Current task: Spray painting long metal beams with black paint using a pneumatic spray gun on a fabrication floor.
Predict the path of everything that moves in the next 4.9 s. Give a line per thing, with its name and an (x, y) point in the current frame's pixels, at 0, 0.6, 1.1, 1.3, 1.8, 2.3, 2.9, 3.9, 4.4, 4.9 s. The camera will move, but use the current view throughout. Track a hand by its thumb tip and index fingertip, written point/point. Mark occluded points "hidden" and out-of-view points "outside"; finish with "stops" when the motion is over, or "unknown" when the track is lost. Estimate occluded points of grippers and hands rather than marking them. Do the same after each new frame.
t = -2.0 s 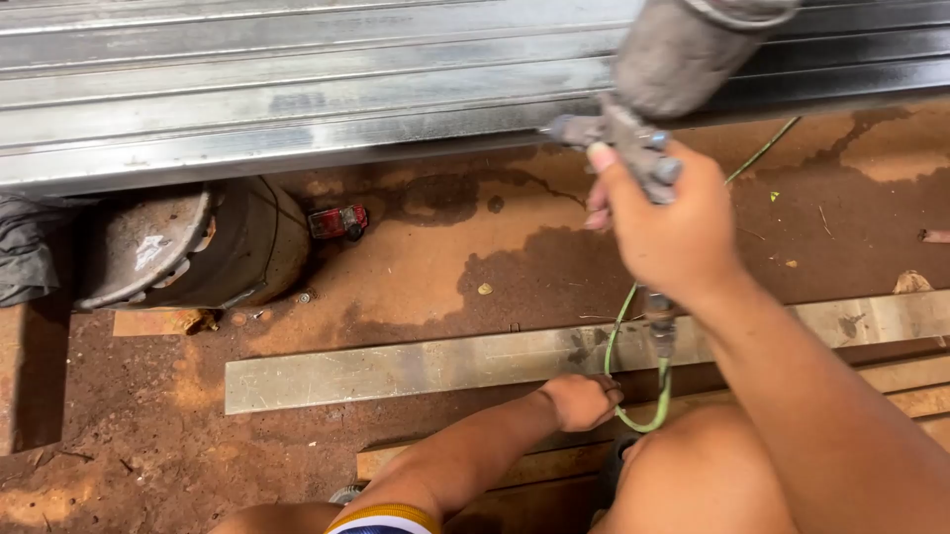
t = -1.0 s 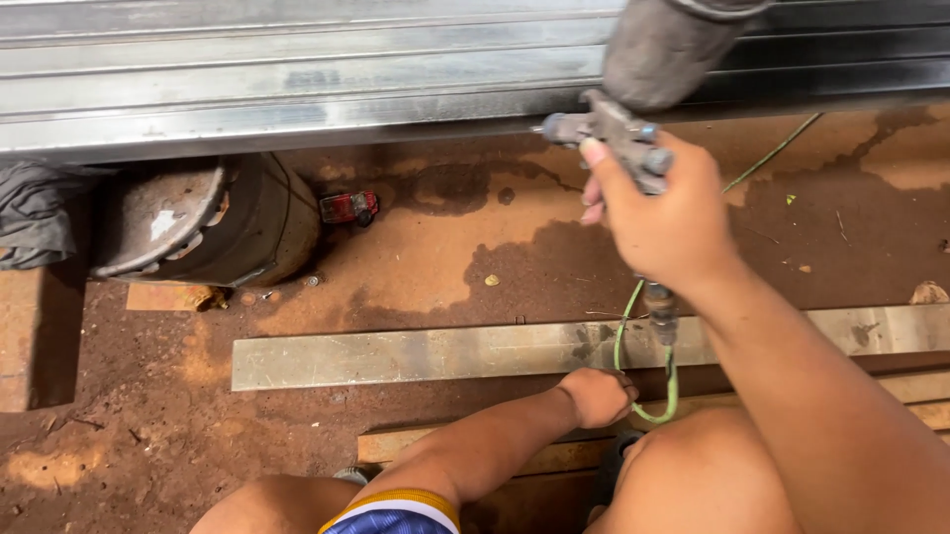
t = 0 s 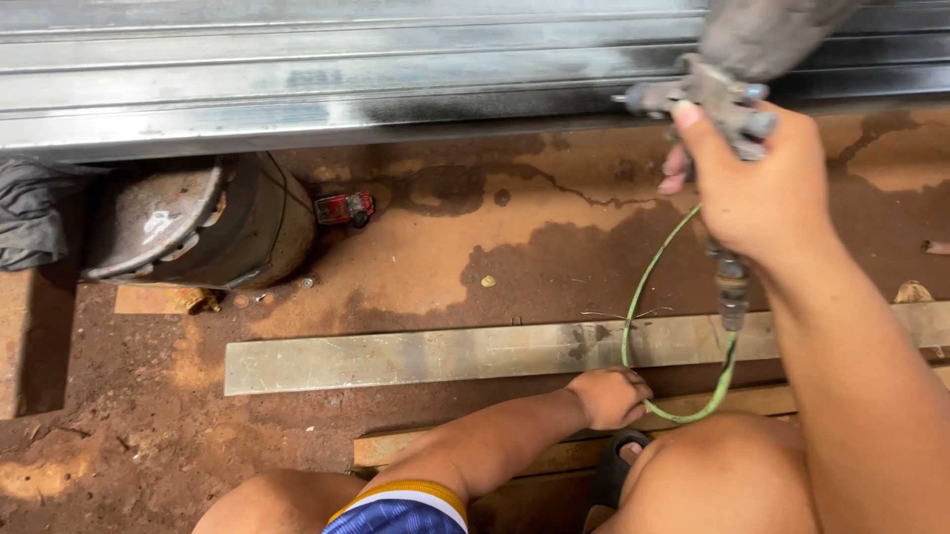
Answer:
metal spray gun with paint cup: (717, 98) (857, 104) (519, 103) (445, 106) (650, 94) (905, 104) (684, 115) (738, 94) outside (596, 93)
green air hose: (626, 360) (627, 369) (631, 359) (606, 367) (627, 362) (632, 365) (631, 360) stops
left hand: (646, 410)/(649, 396) (652, 415)/(649, 405) (632, 394)/(623, 385) (619, 395)/(625, 381) (639, 403)/(640, 392) (668, 416)/(662, 406) (660, 405)/(657, 394) (651, 402)/(650, 391) (651, 410)/(648, 399) (647, 400)/(645, 389)
right hand: (683, 107)/(673, 157) (816, 105)/(796, 140) (493, 120)/(492, 144) (425, 129)/(432, 148) (618, 106)/(614, 150) (865, 105)/(846, 144) (650, 129)/(643, 166) (703, 105)/(691, 137) (913, 103)/(879, 126) (568, 108)/(579, 159)

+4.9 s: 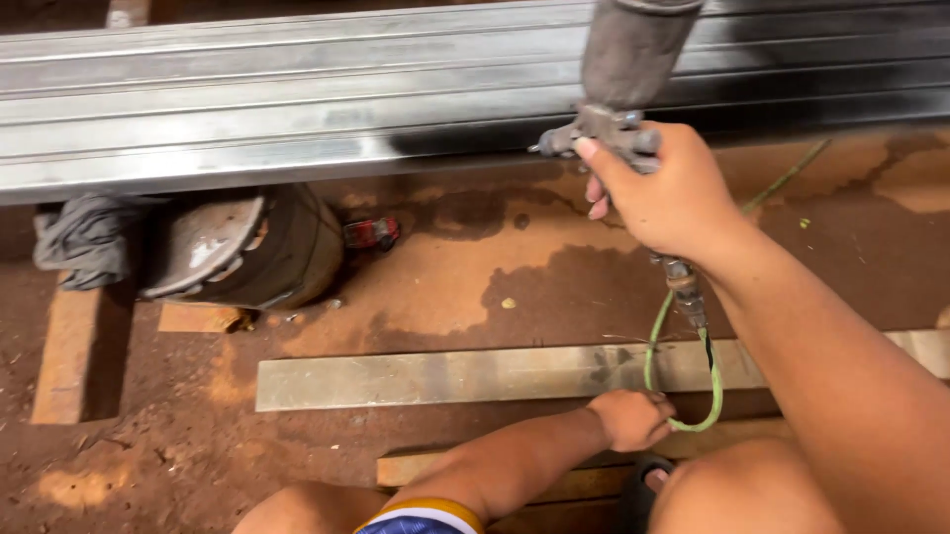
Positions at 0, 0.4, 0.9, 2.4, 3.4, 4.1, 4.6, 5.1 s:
metal spray gun with paint cup: (609, 131) (494, 78) (592, 107) (559, 104) (471, 127) (728, 81) (562, 112) (437, 146)
green air hose: (650, 383) (637, 367) (621, 345) (512, 434) (532, 404) (555, 395) (548, 414) (534, 415)
left hand: (672, 428)/(669, 418) (669, 404)/(671, 393) (579, 310)/(610, 266) (515, 451)/(475, 459) (539, 418)/(507, 417) (556, 416)/(544, 406) (549, 426)/(526, 420) (537, 427)/(506, 422)
right hand: (582, 144)/(593, 191) (466, 96)/(468, 116) (562, 126)/(565, 139) (528, 115)/(527, 163) (446, 135)/(460, 176) (701, 91)/(681, 120) (539, 123)/(532, 164) (417, 172)/(428, 203)

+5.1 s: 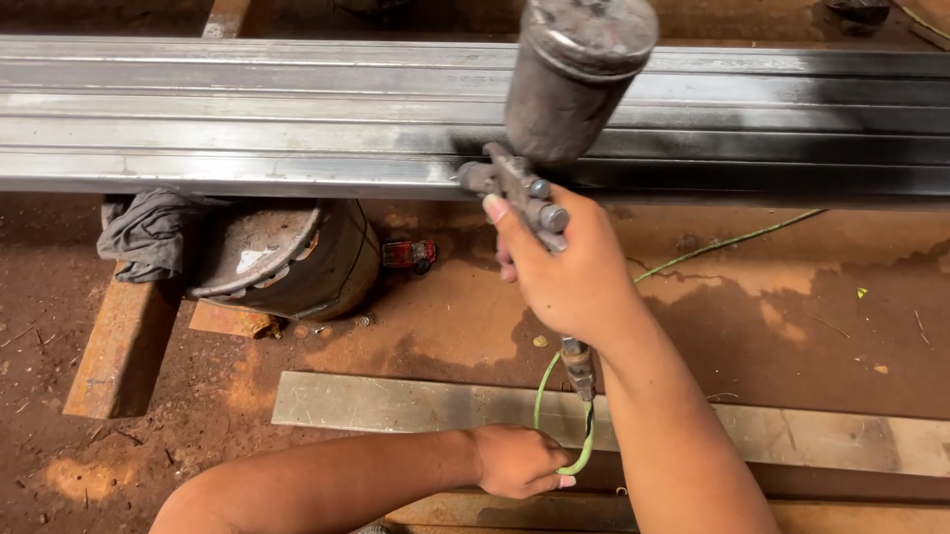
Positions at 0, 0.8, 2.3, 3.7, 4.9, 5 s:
metal spray gun with paint cup: (515, 181) (918, 146) (718, 181) (540, 208) (884, 145) (827, 140)
green air hose: (567, 469) (608, 455) (581, 485) (586, 475) (626, 462) (620, 463)
left hand: (571, 483)/(536, 473) (605, 471)/(592, 459) (579, 494)/(550, 489) (582, 502)/(555, 487) (622, 470)/(601, 465) (615, 472)/(599, 463)
right hand: (491, 205)/(497, 237) (878, 155)/(843, 181) (683, 188)/(676, 227) (519, 230)/(526, 257) (843, 147)/(824, 182) (790, 142)/(773, 178)

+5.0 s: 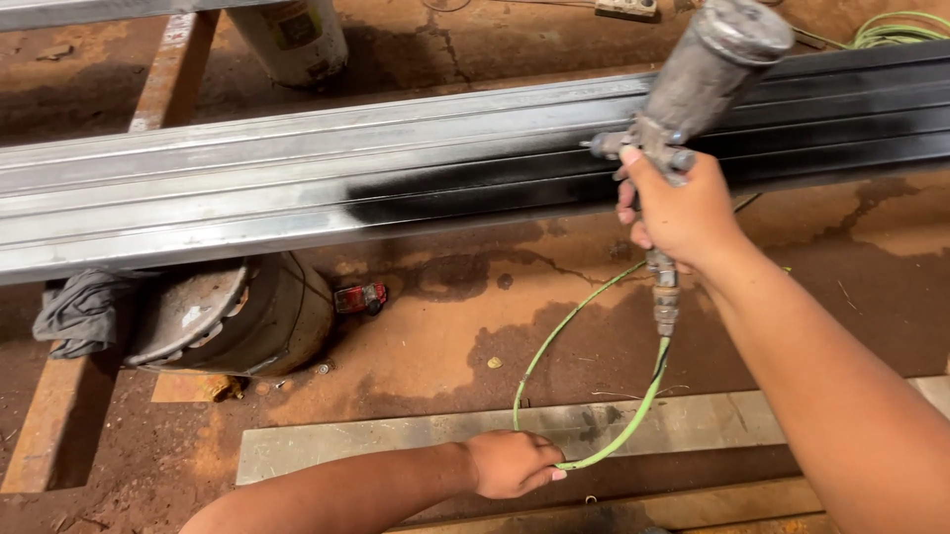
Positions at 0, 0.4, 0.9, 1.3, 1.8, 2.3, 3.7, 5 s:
metal spray gun with paint cup: (653, 145) (499, 149) (532, 147) (730, 134) (719, 122) (481, 140) (617, 150) (566, 154)
green air hose: (566, 466) (544, 462) (548, 466) (579, 462) (590, 465) (568, 466) (538, 434) (536, 435)
left hand: (560, 474)/(550, 470) (540, 474)/(531, 467) (541, 478)/(533, 477) (578, 470)/(577, 464) (584, 472)/(572, 469) (560, 476)/(547, 475) (570, 503)/(583, 499) (572, 492)/(563, 489)
right hand: (626, 151)/(622, 182) (473, 160)/(482, 196) (505, 158)/(506, 186) (704, 145)/(696, 187) (688, 127)/(681, 178) (457, 156)/(473, 194) (593, 163)/(590, 200) (542, 169)/(550, 212)

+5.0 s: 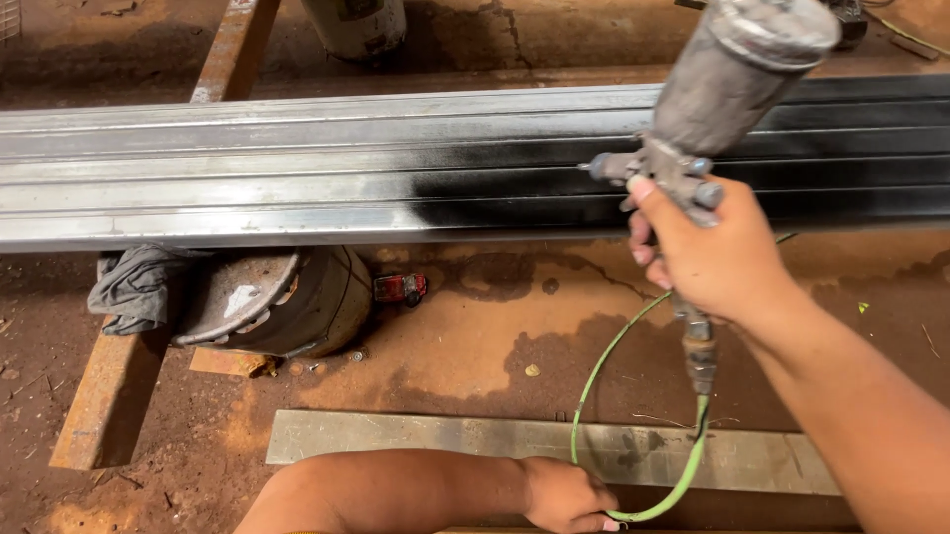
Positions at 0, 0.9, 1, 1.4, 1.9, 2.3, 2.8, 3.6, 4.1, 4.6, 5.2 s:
metal spray gun with paint cup: (668, 171) (621, 184) (587, 183) (501, 189) (694, 175) (913, 163) outside (910, 143) (824, 153) (890, 147) (889, 116)
green air hose: (576, 457) (601, 517) (597, 515) (594, 507) (597, 506) (611, 484) (634, 495) (638, 492) (630, 505) (640, 498) (643, 486)
left hand: (613, 526)/(600, 518) (595, 529)/(579, 513) (591, 528)/(574, 512) (578, 522)/(567, 509) (585, 523)/(581, 505) (593, 499)/(595, 482) (629, 504)/(612, 491) (632, 500)/(616, 488) (631, 524)/(615, 499) (625, 524)/(620, 492) (625, 510)/(624, 481)
right hand: (636, 184)/(640, 234) (591, 197)/(594, 228) (560, 198)/(566, 234) (477, 209)/(477, 228) (662, 182)/(644, 195) (871, 165)/(852, 192) (908, 165)/(900, 170) (873, 142)/(851, 184) (789, 152)/(773, 195) (853, 141)/(837, 178) (854, 117)/(839, 152)

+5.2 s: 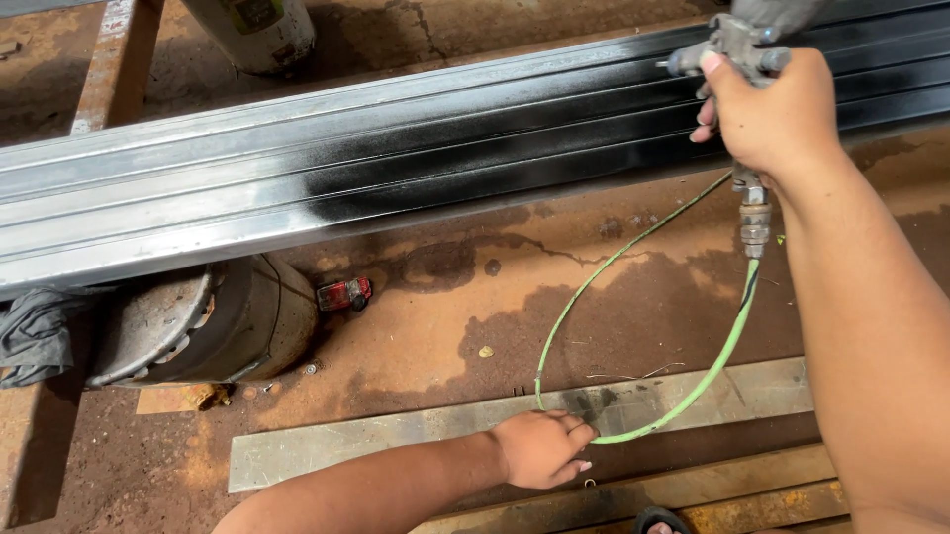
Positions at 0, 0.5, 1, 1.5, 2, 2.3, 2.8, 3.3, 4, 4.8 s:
metal spray gun with paint cup: (738, 52) (686, 46) (753, 45) (706, 29) (677, 28) (736, 25) (711, 22) (589, 33) (724, 32) (562, 54)
green air hose: (598, 441) (591, 446) (591, 431) (592, 432) (590, 432) (590, 424) (588, 422) (573, 439) (578, 426) (558, 439)
left hand: (583, 466)/(582, 439) (576, 469)/(573, 445) (576, 458)/(579, 430) (577, 460)/(577, 435) (577, 459)/(576, 434) (579, 453)/(575, 429) (574, 451)/(577, 422) (561, 460)/(556, 442) (563, 451)/(563, 429) (544, 463)/(538, 445)
right hand: (710, 57)/(703, 92) (654, 48)/(646, 81) (727, 54)/(723, 84) (684, 39)/(678, 74) (647, 31)/(647, 54) (710, 26)/(712, 52) (688, 22)/(687, 51) (560, 40)/(557, 63) (701, 39)/(706, 78) (537, 62)/(541, 89)

